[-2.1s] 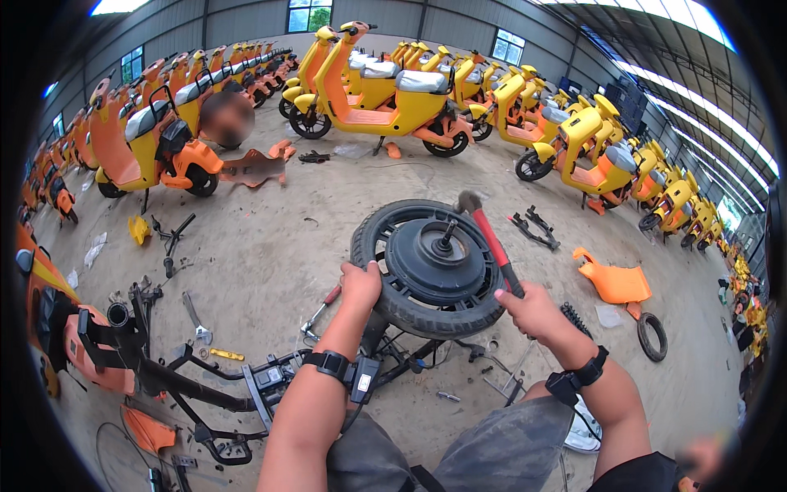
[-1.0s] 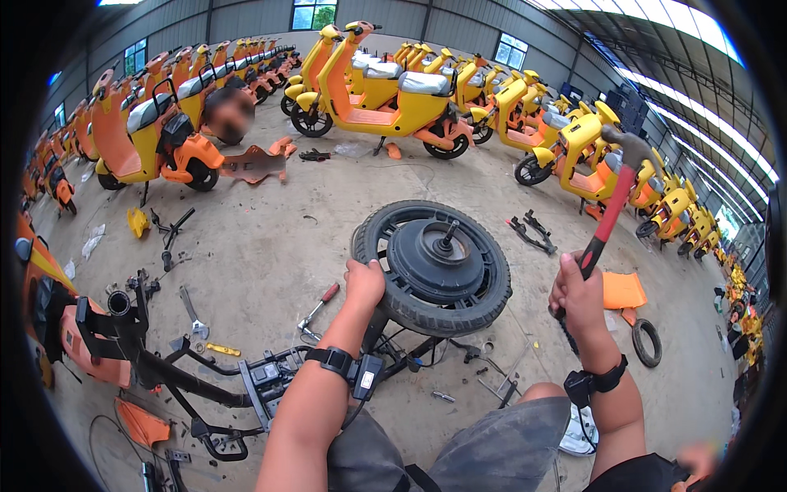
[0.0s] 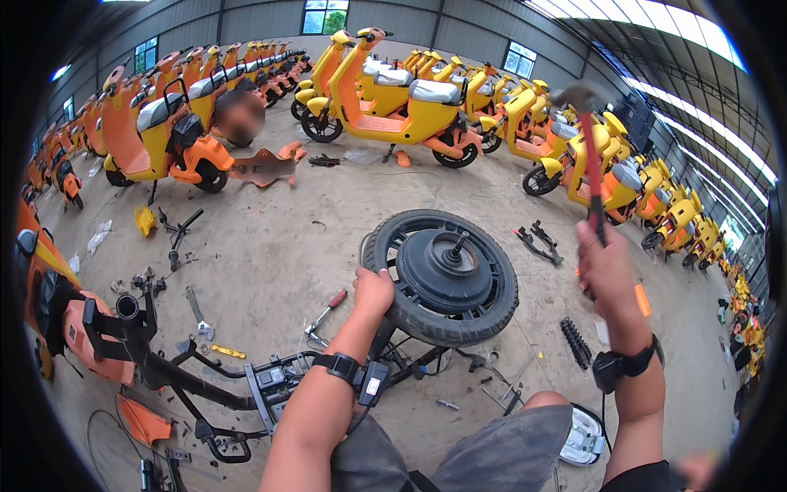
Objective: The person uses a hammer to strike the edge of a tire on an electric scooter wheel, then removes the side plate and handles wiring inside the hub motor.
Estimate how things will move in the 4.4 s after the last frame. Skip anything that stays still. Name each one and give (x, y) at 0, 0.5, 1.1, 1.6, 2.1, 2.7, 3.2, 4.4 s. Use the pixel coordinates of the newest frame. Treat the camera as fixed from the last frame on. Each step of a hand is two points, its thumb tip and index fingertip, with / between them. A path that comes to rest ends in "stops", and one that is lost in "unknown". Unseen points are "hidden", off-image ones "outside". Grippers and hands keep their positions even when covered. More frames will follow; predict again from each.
red-handled claw hammer: (594, 172) (517, 245) (552, 229) (533, 211) (571, 207) (522, 241) (492, 260) (581, 219)
right hand: (579, 224)/(582, 240) (517, 286)/(524, 296) (543, 283)/(549, 296) (543, 268)/(549, 277) (538, 239)/(536, 251) (520, 295)/(526, 306) (505, 307)/(510, 311) (558, 269)/(560, 286)

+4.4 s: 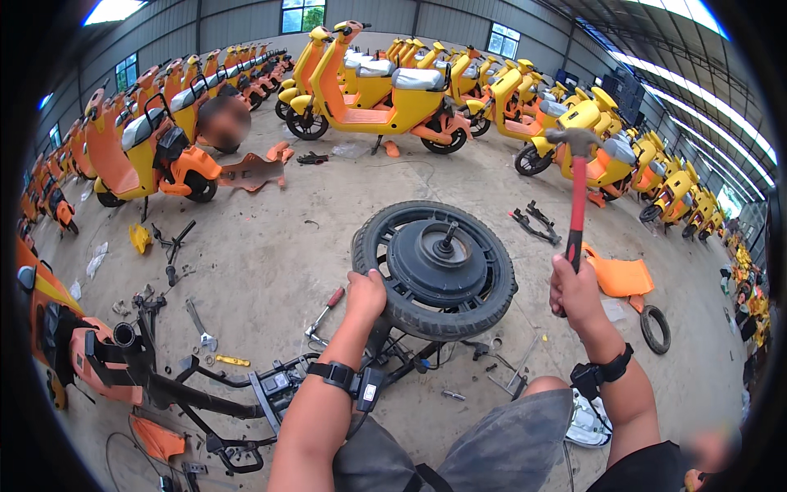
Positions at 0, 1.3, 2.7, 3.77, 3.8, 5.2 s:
red-handled claw hammer: (578, 203) (515, 219) (724, 154) (495, 243) (493, 247) (496, 256)
right hand: (556, 256)/(560, 273) (553, 243)/(556, 265) (701, 142)/(688, 154) (507, 297)/(511, 305) (505, 299)/(509, 307) (517, 310)/(525, 319)

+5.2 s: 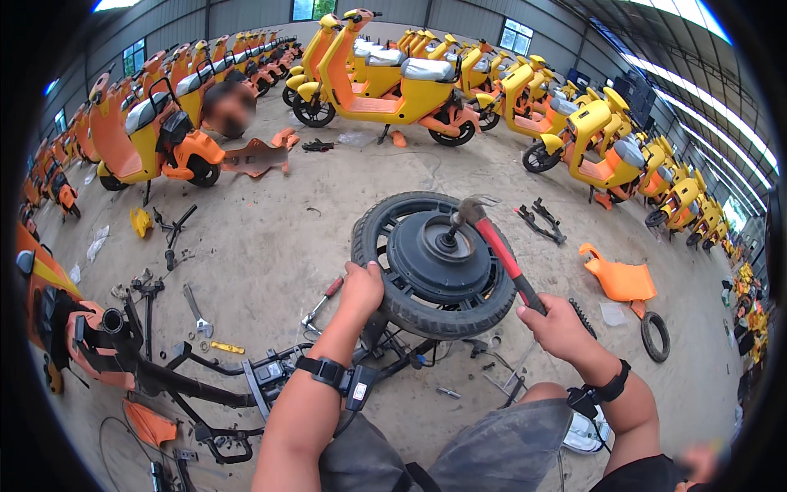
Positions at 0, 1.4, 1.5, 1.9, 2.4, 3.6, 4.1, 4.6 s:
red-handled claw hammer: (502, 253) (491, 250) (507, 249) (497, 253) (702, 101) (504, 244) hidden (526, 235)
right hand: (521, 312)/(529, 321) (508, 313)/(519, 317) (517, 305)/(524, 313) (512, 304)/(520, 306) (673, 125)/(674, 155) (511, 298)/(513, 307) (749, 129)/(741, 154) (528, 292)/(534, 307)

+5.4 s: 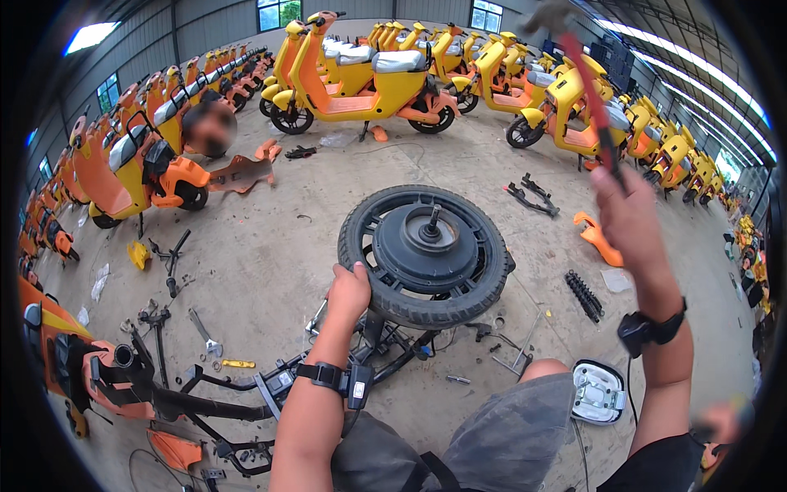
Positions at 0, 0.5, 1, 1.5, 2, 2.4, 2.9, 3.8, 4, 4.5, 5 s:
red-handled claw hammer: (590, 98) (478, 248) (504, 231) (504, 214) (506, 217) (523, 218) (618, 67) (490, 242) (505, 198) (714, 166) (511, 197)
right hand: (594, 172)/(598, 190) (513, 270)/(518, 273) (516, 287)/(521, 299) (495, 276)/(489, 277) (498, 274)/(494, 280) (506, 267)/(509, 286) (589, 142)/(598, 167) (494, 296)/(502, 312) (512, 256)/(519, 268) (636, 158)/(629, 189) (502, 263)/(513, 274)

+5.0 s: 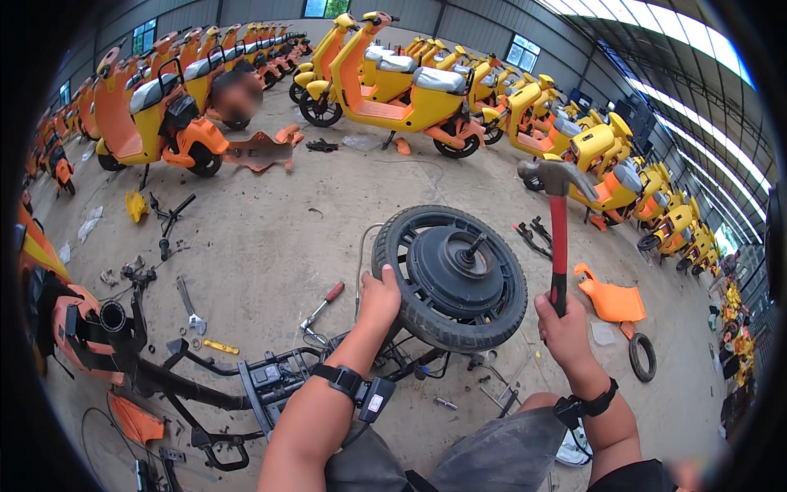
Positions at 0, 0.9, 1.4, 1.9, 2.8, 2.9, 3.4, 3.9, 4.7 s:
red-handled claw hammer: (559, 240) (733, 253) (605, 241) hidden (739, 193) (767, 208) (602, 275) (761, 240) (576, 276)
left hand: (387, 265)/(367, 273) (386, 265)/(371, 276) (381, 264)/(372, 277) (391, 264)/(376, 275) (377, 263)/(368, 276) (374, 264)/(365, 277) (381, 257)/(370, 274) (381, 263)/(372, 281) (394, 262)/(383, 277)
right hand: (540, 299)/(547, 311) (669, 215)/(653, 245) (579, 291)/(589, 307) unknown

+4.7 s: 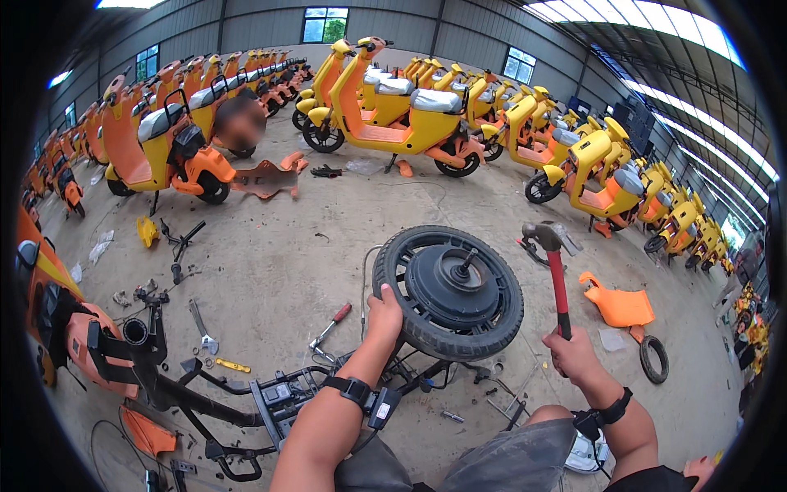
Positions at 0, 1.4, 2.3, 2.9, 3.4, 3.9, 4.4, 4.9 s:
red-handled claw hammer: (558, 283) hidden (655, 183) (586, 247) (529, 284) (536, 273) (538, 271) (523, 280)
scooter wheel with hub motor: (448, 293) (445, 291) (437, 291) (432, 292) (432, 291) (431, 297) (443, 295) (439, 295)
left hand: (383, 283)/(375, 298) (404, 299)/(399, 304) (381, 305)/(379, 310) (388, 301)/(385, 309) (363, 302)/(369, 303) (365, 298)/(373, 304) (372, 297)/(377, 304) (370, 292)/(376, 300)

